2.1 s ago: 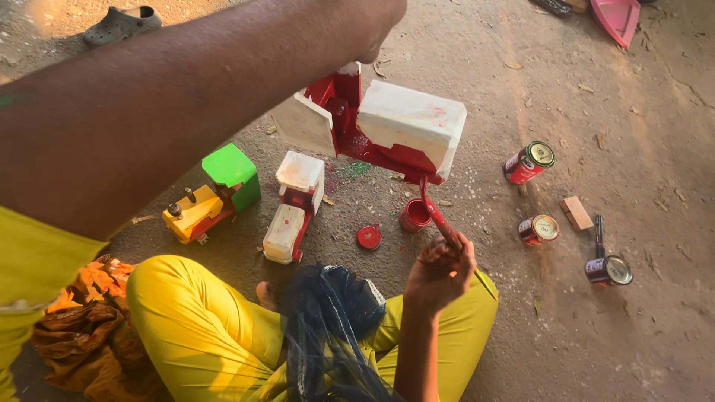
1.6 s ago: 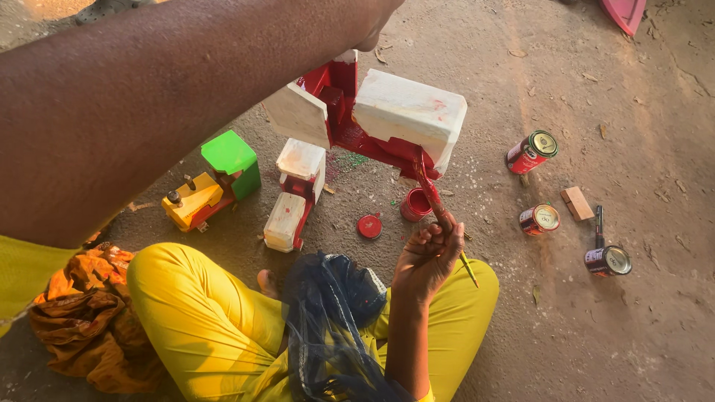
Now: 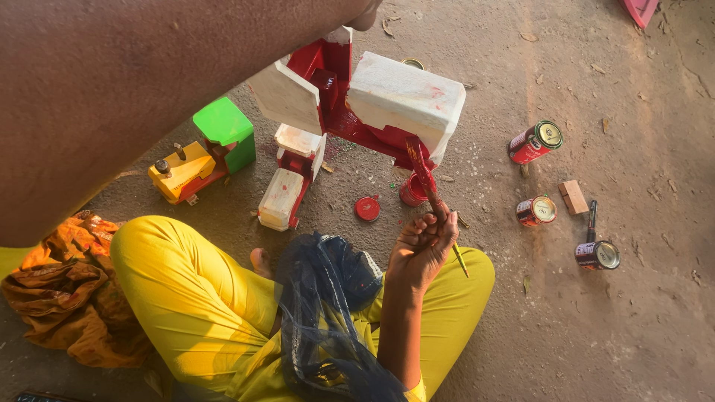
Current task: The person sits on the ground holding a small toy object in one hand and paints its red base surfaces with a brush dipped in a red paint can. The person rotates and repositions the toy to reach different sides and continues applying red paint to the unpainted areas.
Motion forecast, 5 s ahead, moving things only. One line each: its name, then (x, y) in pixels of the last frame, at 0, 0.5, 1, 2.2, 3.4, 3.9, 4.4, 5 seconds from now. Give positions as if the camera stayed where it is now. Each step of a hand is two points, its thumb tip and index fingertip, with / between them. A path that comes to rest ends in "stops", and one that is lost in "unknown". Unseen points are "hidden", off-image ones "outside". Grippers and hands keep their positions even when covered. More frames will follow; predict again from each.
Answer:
white and red wooden toy engine: hidden hidden hidden (330, 105) (323, 75) stops
paintbrush with red-stained green handle: (438, 209) (438, 213) (444, 237) (445, 253) (452, 244) (456, 240) (444, 238) (451, 251)
right hand: (457, 219)/(442, 208) (457, 226)/(443, 215) (461, 247)/(448, 238) (469, 255)/(456, 246) (465, 244)/(457, 231) (467, 236)/(459, 222) (451, 228)/(446, 212) (459, 241)/(454, 227)

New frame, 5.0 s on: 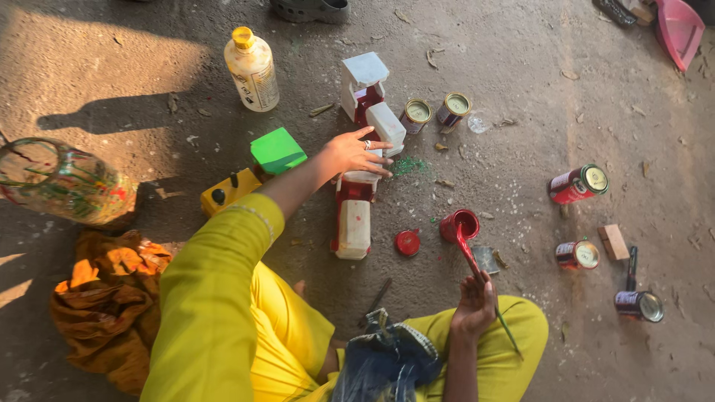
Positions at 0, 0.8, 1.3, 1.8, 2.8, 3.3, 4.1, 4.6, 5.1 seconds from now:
white and red wooden toy engine: (356, 201) (342, 207) (338, 214) (448, 327) (336, 209) stops
paintbrush with red-stained green handle: (485, 288) (479, 279) (475, 279) (480, 282) (476, 279) (426, 281) (399, 274) stops
left hand: (335, 177)/(396, 175) (316, 186)/(304, 165) (298, 197)/(291, 164) (315, 234)/(355, 195) (320, 191)/(291, 160) (314, 197)/(285, 169) (325, 201)/(300, 173) (328, 198)/(304, 172) (323, 195)/(302, 173)
right hand: (494, 279)/(488, 263) (493, 273)/(484, 258) (491, 274)/(477, 257) (496, 279)/(484, 263) (490, 269)/(477, 252) (423, 270)/(418, 260) (393, 268)/(392, 257) (390, 271)/(389, 262) (389, 269)/(389, 262)

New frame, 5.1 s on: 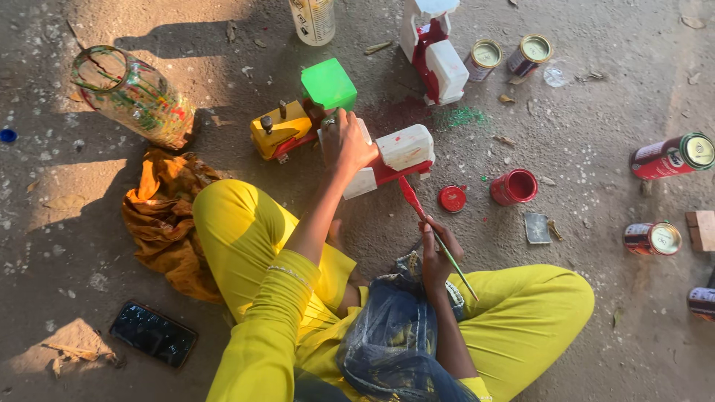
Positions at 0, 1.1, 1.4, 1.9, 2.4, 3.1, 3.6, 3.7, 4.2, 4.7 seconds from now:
paintbrush with red-stained green handle: (435, 234) (434, 229) (435, 233) (445, 220) (444, 221) (445, 220) (437, 223) (436, 222) (445, 224) (447, 221)
right hand: (428, 226)/(428, 218) (427, 219)/(427, 211) (427, 218)/(428, 212) (438, 206)/(441, 200) (435, 208)/(439, 202) (435, 208)/(438, 201) (429, 209)/(431, 204) (428, 209)/(430, 204) (435, 210)/(437, 204) (438, 207)/(441, 200)

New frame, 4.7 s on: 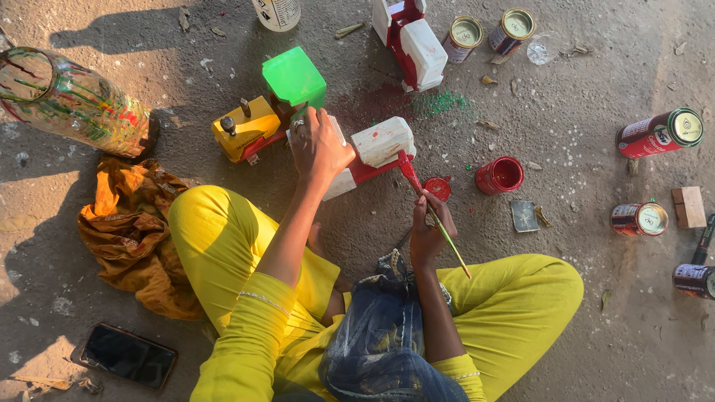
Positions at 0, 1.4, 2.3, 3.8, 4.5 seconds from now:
paintbrush with red-stained green handle: (432, 213) (429, 214) (426, 221) (423, 217) (422, 227)
right hand: (423, 199)/(426, 191) (419, 201)/(420, 193) (416, 208)/(418, 200) (413, 204)/(414, 197) (410, 211)/(413, 205)

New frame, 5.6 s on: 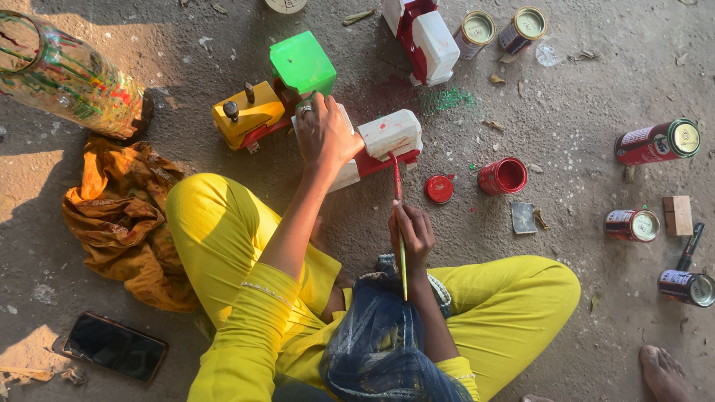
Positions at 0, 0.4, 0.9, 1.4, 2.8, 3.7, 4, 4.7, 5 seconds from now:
paintbrush with red-stained green handle: (400, 224) (402, 227) (417, 229) (414, 224) (403, 229) (418, 218) (419, 217) stops
right hand: (395, 212)/(397, 201) (396, 215)/(398, 203) (407, 213)/(410, 204) (406, 208)/(409, 201) (393, 212)/(396, 205) (411, 204)/(412, 197) (411, 202)/(412, 196) (412, 204)/(414, 197) (415, 202)/(418, 194)

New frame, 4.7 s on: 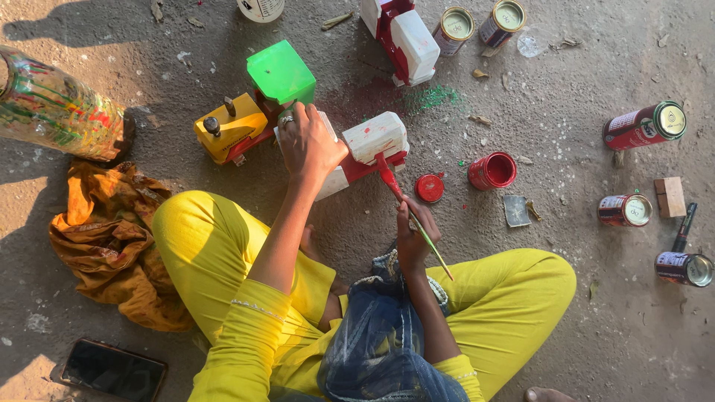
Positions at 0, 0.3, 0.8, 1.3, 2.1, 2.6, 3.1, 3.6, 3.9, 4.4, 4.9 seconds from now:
paintbrush with red-stained green handle: (412, 216) (416, 214) (416, 214) (495, 222) (498, 220) (523, 231) (419, 229) (411, 222) (411, 223) (405, 223) (407, 227)
right hand: (405, 204)/(406, 197) (408, 202)/(410, 194) (407, 200)/(409, 193) (486, 203)/(491, 195) (493, 209)/(500, 198) (530, 218)/(526, 207) (417, 223)/(416, 210) (404, 214)/(407, 202) (404, 214)/(406, 203) (398, 216)/(400, 205) (399, 219)/(400, 208)

